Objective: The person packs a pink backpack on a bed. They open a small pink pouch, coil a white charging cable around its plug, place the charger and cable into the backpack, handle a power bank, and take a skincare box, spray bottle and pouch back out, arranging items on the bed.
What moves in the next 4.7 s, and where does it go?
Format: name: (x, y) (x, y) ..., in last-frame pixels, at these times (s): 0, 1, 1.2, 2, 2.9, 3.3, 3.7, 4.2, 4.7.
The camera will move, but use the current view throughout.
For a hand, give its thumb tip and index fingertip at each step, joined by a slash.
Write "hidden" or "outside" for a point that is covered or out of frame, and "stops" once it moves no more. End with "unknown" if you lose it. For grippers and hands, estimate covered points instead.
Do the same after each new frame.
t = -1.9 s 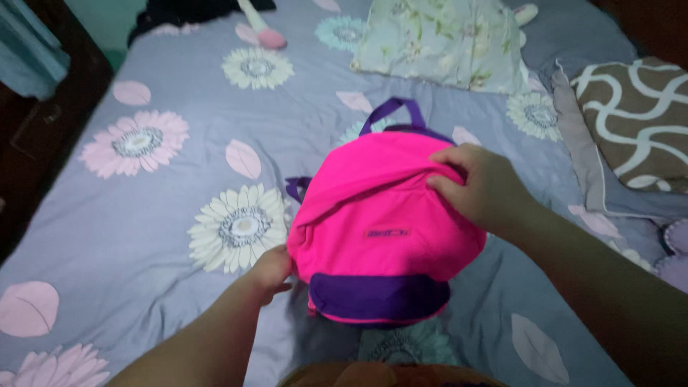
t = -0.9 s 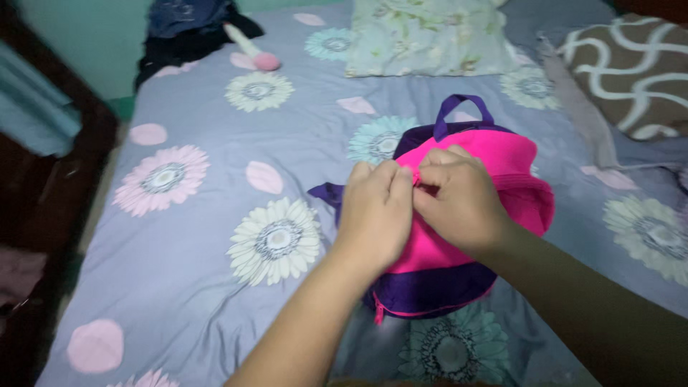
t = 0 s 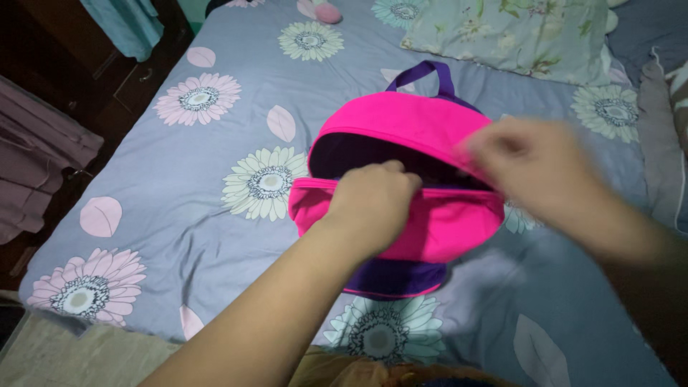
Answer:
pink and purple backpack: (398, 193) (405, 167) (416, 179) (409, 168) (398, 177) stops
white and orange skincare box: hidden (400, 177) (400, 177) (399, 196) (454, 80) (312, 87) (229, 109) (262, 117) (232, 118)
left hand: (406, 199)/(416, 191) (407, 247)/(434, 238) (407, 253)/(438, 237) (371, 233)/(365, 224) (396, 140)/(403, 151) (311, 121)/(316, 107) (225, 141)/(244, 133) (250, 155)/(269, 142) (211, 134)/(238, 129)
right hand: (471, 154)/(465, 154) (467, 226)/(451, 213) (484, 219)/(477, 175) (424, 202)/(419, 180) (514, 38)/(479, 46) (426, 78)/(406, 69) (432, 170)/(419, 167) (378, 250)/(375, 255) (374, 251)/(364, 257)

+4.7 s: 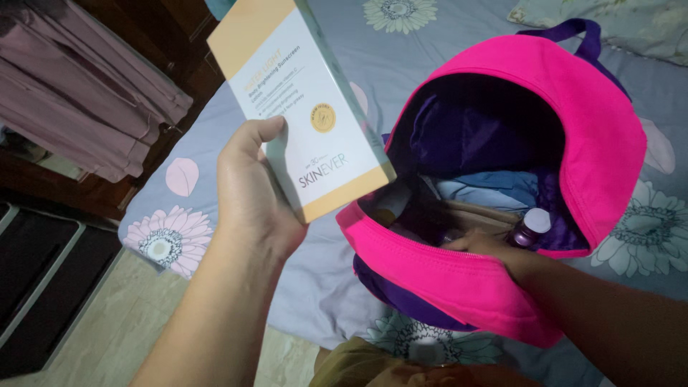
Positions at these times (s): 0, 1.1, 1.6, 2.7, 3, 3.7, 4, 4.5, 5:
white and orange skincare box: (301, 105) (331, 108) (322, 141) (659, 351) (596, 329) (300, 126) (195, 97) hidden hidden
purple spray bottle with clear cap: hidden (512, 212) (586, 215) outside outside (541, 189) (325, 123) (218, 94) (28, 6)
left hand: (277, 124)/(306, 116) (335, 161)/(346, 122) (305, 164)/(332, 152) (472, 181)/(565, 187) (450, 185)/(536, 191) (317, 145)/(332, 107) (316, 140)/(323, 79) (346, 213)/(357, 164) (324, 178)/(342, 154)
right hand: (433, 259)/(420, 261) (558, 142)/(542, 139) (671, 65)/(566, 109) (665, 41)/outside (620, 47)/outside outside/(565, 16) outside/(445, 19) outside outside

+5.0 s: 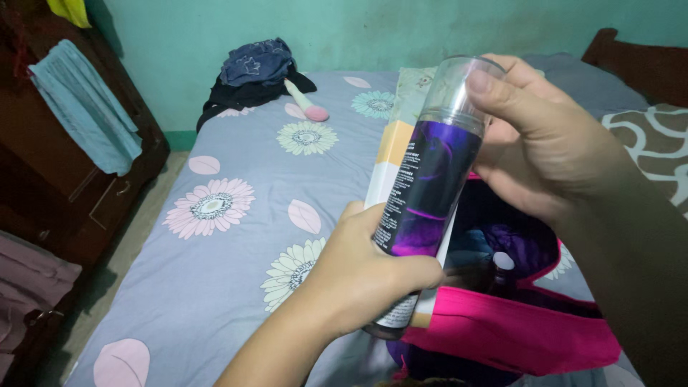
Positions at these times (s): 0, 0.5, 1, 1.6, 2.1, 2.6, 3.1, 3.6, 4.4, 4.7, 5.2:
white and orange skincare box: (389, 188) (384, 193) (356, 188) (381, 192) (397, 193) (380, 229) (389, 227) (388, 225) (384, 224) (381, 226) (338, 244)
purple spray bottle with clear cap: (427, 199) (418, 198) (389, 229) (338, 214) (259, 226) (210, 296) (207, 301) (207, 298) (215, 283) stops
left hand: (438, 275)/(420, 253) (435, 268)/(425, 229) (429, 219)/(424, 215) (362, 201)/(373, 190) (272, 202)/(268, 197) (226, 271)/(193, 258) (221, 289)/(198, 263) (207, 287)/(200, 257) (223, 271)/(216, 238) (222, 274)/(215, 235) (309, 259)/(321, 244)
right hand: (478, 70)/(449, 70) (471, 88)/(430, 71) (411, 151)/(383, 112) (420, 152)/(423, 130) (409, 205)/(398, 212) (394, 235)/(389, 243) (399, 239)/(393, 244) (403, 235)/(397, 240) (399, 233)/(393, 236) (396, 233)/(391, 239) (365, 265)/(359, 262)

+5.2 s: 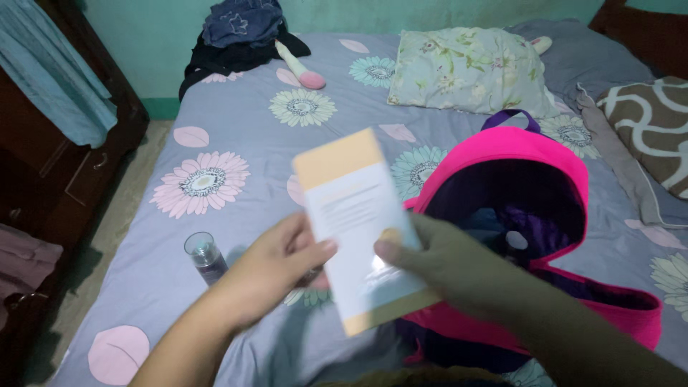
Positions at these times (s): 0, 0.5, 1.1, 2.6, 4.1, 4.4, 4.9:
pink and purple backpack: (511, 249) (511, 249) (511, 249) (556, 250) outside stops
white and orange skincare box: (365, 231) (183, 362) (166, 324) (190, 327) stops
pink unicorn pouch: hidden hidden hidden (461, 288) (492, 195) (498, 239) (453, 233)
left hand: (324, 244)/(332, 226) (198, 361)/(186, 380) (185, 324)/(169, 336) (475, 346)/(486, 334) (470, 180)/(488, 173) (459, 201)/(488, 198) (376, 199)/(434, 190)
right hand: (385, 250)/(374, 245) (425, 232)/(416, 231) (443, 218)/(430, 221) (476, 260)/(464, 259) (562, 133)/(535, 126) (519, 150)/(520, 129) (555, 255)/(573, 271)

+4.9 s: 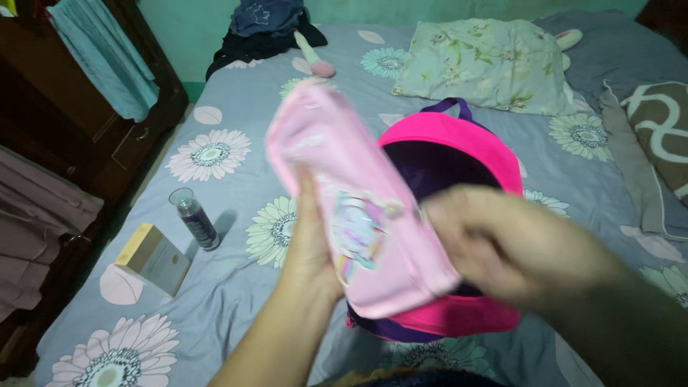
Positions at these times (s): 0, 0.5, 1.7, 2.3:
pink unicorn pouch: (360, 199) (436, 224) (469, 208) (460, 220)
left hand: (296, 164)/(367, 165) (387, 162)/(449, 178) (428, 144)/(417, 161) (382, 120)/(446, 133)
right hand: (438, 223)/(452, 240) (455, 209)/(458, 209) (455, 132)/(466, 119) (441, 142)/(430, 113)

